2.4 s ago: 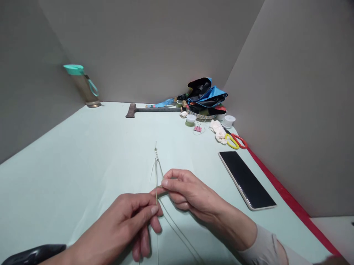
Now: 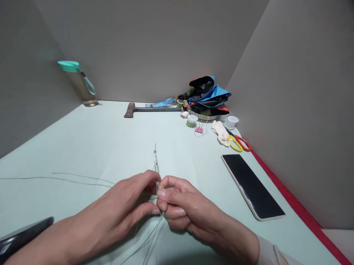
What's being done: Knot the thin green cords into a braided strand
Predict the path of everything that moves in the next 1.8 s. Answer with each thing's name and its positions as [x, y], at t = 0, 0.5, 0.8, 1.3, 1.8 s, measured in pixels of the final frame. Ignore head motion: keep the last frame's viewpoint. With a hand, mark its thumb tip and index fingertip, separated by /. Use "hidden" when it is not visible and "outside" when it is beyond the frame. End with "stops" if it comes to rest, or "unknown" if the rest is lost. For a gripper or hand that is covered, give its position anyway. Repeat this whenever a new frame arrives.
left hand: [157, 202]/[159, 191] [150, 199]/[151, 203] [155, 191]/[157, 202] [155, 194]/[148, 214] [153, 194]/[149, 212]
right hand: [154, 195]/[166, 193] [153, 197]/[164, 195] [156, 200]/[164, 193] [150, 203]/[163, 195] [156, 195]/[160, 188]

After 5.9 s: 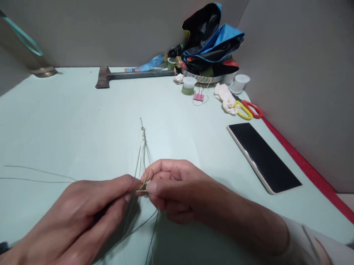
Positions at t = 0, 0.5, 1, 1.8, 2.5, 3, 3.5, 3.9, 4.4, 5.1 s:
thin green braided cords: [143, 173] [139, 188] [140, 176] [138, 158] [142, 153] [141, 159] stops
right hand: [136, 207]/[148, 183] [200, 213]/[220, 244] [207, 105]/[202, 120] [144, 186]/[129, 181] [161, 171]/[145, 180] [161, 172]/[146, 184] [166, 172]/[138, 182] [164, 173]/[139, 180] [164, 174]/[135, 180] [183, 109]/[185, 105]

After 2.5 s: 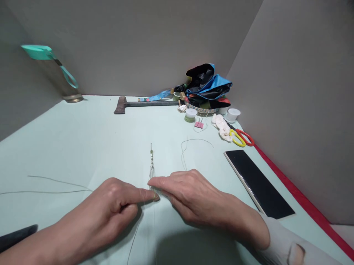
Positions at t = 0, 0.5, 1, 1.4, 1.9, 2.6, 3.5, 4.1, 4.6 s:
thin green braided cords: [153, 174] [151, 180] [151, 182] [151, 181] [151, 180] [151, 182] [149, 180] stops
right hand: [169, 192]/[155, 200] [169, 193]/[154, 205] [173, 194]/[148, 202] [171, 195]/[147, 200] [171, 195]/[145, 200] [188, 136]/[189, 132] [160, 180]/[153, 188] [158, 197]/[151, 199] [154, 189]/[156, 199]

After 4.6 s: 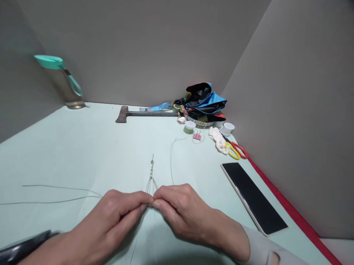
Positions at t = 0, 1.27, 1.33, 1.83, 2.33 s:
left hand: [149, 201]/[156, 217] [143, 111]/[140, 108] [146, 114]/[143, 110] [138, 141]/[136, 141] [149, 202]/[137, 207]
right hand: [155, 201]/[157, 213] [170, 222]/[172, 222] [170, 221]/[171, 222] [159, 208]/[172, 217] [158, 204]/[160, 219]

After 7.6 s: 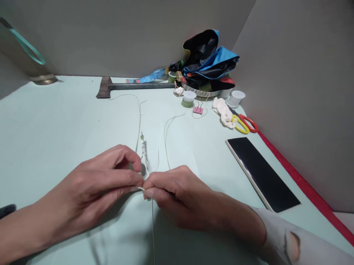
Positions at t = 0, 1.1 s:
right hand: [147, 193]/[161, 203] [142, 194]/[150, 204]

